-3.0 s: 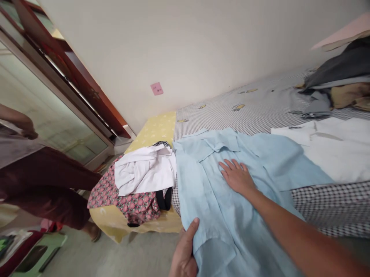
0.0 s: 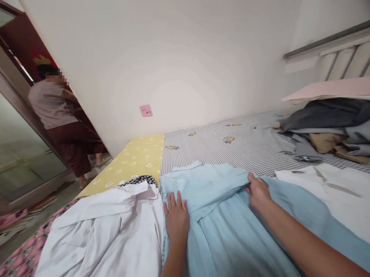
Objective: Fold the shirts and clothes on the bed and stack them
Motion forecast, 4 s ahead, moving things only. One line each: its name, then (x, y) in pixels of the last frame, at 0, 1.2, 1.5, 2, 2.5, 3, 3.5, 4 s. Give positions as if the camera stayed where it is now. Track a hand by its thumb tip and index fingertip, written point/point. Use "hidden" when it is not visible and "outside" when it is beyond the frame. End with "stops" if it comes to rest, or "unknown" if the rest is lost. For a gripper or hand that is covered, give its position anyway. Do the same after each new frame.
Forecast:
light blue shirt: (243, 219) (236, 220) (236, 221) (243, 229) (241, 231) (238, 230) (238, 236) (238, 243)
left hand: (183, 201)/(178, 192) (183, 202)/(179, 195) (180, 201)/(174, 191) (180, 201)/(180, 197) (172, 194)/(170, 197) (179, 194)/(180, 193) (170, 213)/(174, 216) (195, 226)/(195, 210)
right hand: (249, 169)/(245, 174) (220, 203)/(214, 200) (223, 209)/(217, 200) (224, 210)/(222, 211) (223, 210)/(222, 209) (223, 209)/(221, 208) (227, 211)/(225, 212) (226, 212)/(224, 211)

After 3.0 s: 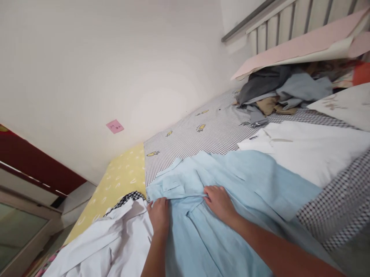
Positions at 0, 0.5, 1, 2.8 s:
light blue shirt: (223, 208) (222, 214) (224, 219) (222, 245)
left hand: (166, 200)/(168, 198) (160, 223)/(166, 223) (187, 222)/(184, 208) outside

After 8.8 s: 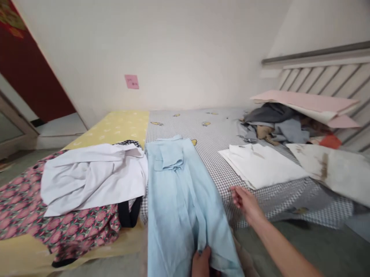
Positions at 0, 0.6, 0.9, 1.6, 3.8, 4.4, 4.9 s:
light blue shirt: hidden (185, 207) (185, 204) (191, 207) (189, 214) (189, 216) (186, 205)
right hand: (232, 187)/(230, 189) (234, 210)/(224, 214) (226, 216)/(221, 218) (226, 216)/(223, 217) (264, 264)/(257, 275) (246, 231)/(228, 226) (221, 229)/(224, 237)

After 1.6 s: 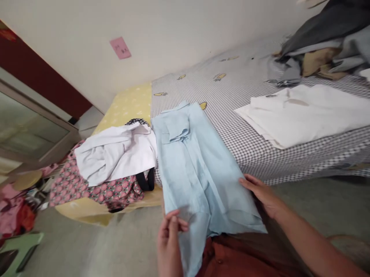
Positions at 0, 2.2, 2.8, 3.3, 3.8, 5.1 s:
light blue shirt: (199, 173) (199, 179) (199, 180) (195, 171) (189, 146) (188, 147)
right hand: (237, 179)/(235, 179) (277, 219)/(268, 225) (260, 191)/(238, 187) (230, 191)/(234, 197) (215, 136)/(214, 138) (222, 129)/(220, 128)

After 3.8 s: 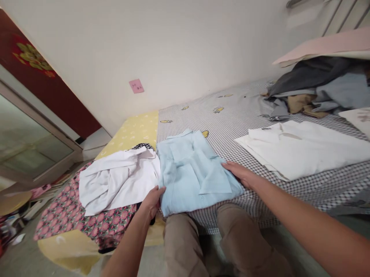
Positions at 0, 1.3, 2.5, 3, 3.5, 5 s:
left hand: (169, 187)/(168, 184) (178, 174)/(173, 166) (177, 174)/(172, 166) (176, 174)/(171, 165) (175, 173)/(171, 165) (170, 176)/(166, 165)
right hand: (219, 164)/(219, 166) (226, 158)/(224, 156) (225, 149)/(224, 145) (205, 186)/(192, 167) (220, 169)/(220, 167) (204, 165)/(200, 161)

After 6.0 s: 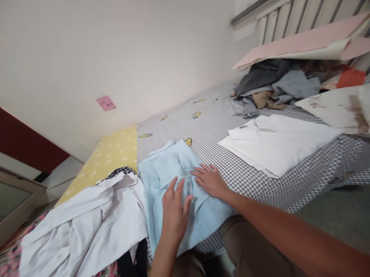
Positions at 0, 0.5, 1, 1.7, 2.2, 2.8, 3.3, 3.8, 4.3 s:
left hand: (186, 195)/(183, 181) (176, 194)/(179, 198) (180, 192)/(180, 178) (189, 192)/(187, 181) (191, 192)/(188, 181) (179, 200)/(178, 187) stops
right hand: (196, 178)/(190, 173) (199, 172)/(192, 170) (196, 180)/(191, 174) (195, 185)/(188, 177) (196, 183)/(190, 177) stops

